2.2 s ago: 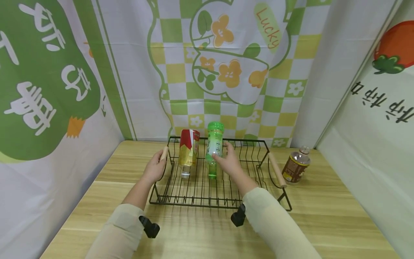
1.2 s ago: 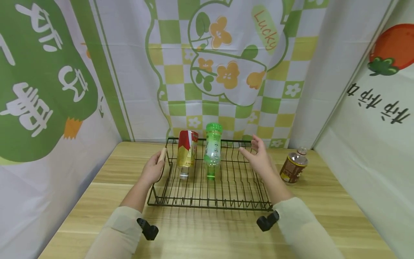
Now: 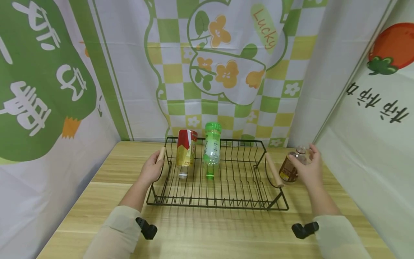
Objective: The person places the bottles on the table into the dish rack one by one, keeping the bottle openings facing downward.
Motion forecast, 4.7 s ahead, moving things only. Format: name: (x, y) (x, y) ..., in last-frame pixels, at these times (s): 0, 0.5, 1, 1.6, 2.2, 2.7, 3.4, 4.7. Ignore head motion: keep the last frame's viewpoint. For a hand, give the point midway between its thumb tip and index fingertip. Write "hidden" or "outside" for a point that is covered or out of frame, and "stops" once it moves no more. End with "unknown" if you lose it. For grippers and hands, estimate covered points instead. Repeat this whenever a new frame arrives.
clear plastic bottle with brown label: (292, 165) (292, 165) (293, 165) (293, 165) (294, 166) (296, 164) (293, 156) (266, 145)
right hand: (303, 148) (304, 156) (300, 159) (299, 159) (300, 159) (301, 154) (299, 145) (271, 134)

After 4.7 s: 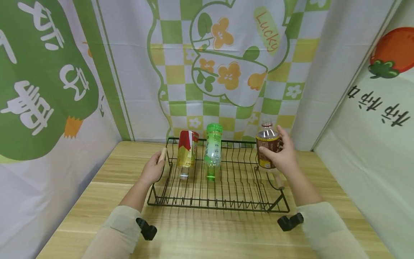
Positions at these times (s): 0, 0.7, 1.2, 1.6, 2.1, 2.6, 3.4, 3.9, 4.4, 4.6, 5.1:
clear plastic bottle with brown label: (268, 147) (253, 153) (246, 157) (237, 160) (228, 163) (222, 165) (220, 168) (219, 163) (212, 155) (212, 151) (215, 149)
left hand: (165, 154) (170, 147) (188, 146) (202, 150) (215, 154) (221, 158) (221, 165) (214, 159) (206, 152) stops
right hand: (272, 135) (256, 143) (247, 148) (238, 154) (228, 161) (223, 165) (221, 168) (229, 161) stops

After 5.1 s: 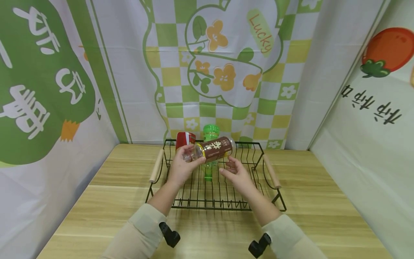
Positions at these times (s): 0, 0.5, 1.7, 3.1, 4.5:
clear plastic bottle with brown label: (212, 150) (213, 150) (218, 153) (236, 151) (235, 155)
left hand: (203, 151) (206, 154) (215, 162) (163, 154) (163, 155)
right hand: (227, 162) (228, 158) (227, 154) (243, 148) (242, 153)

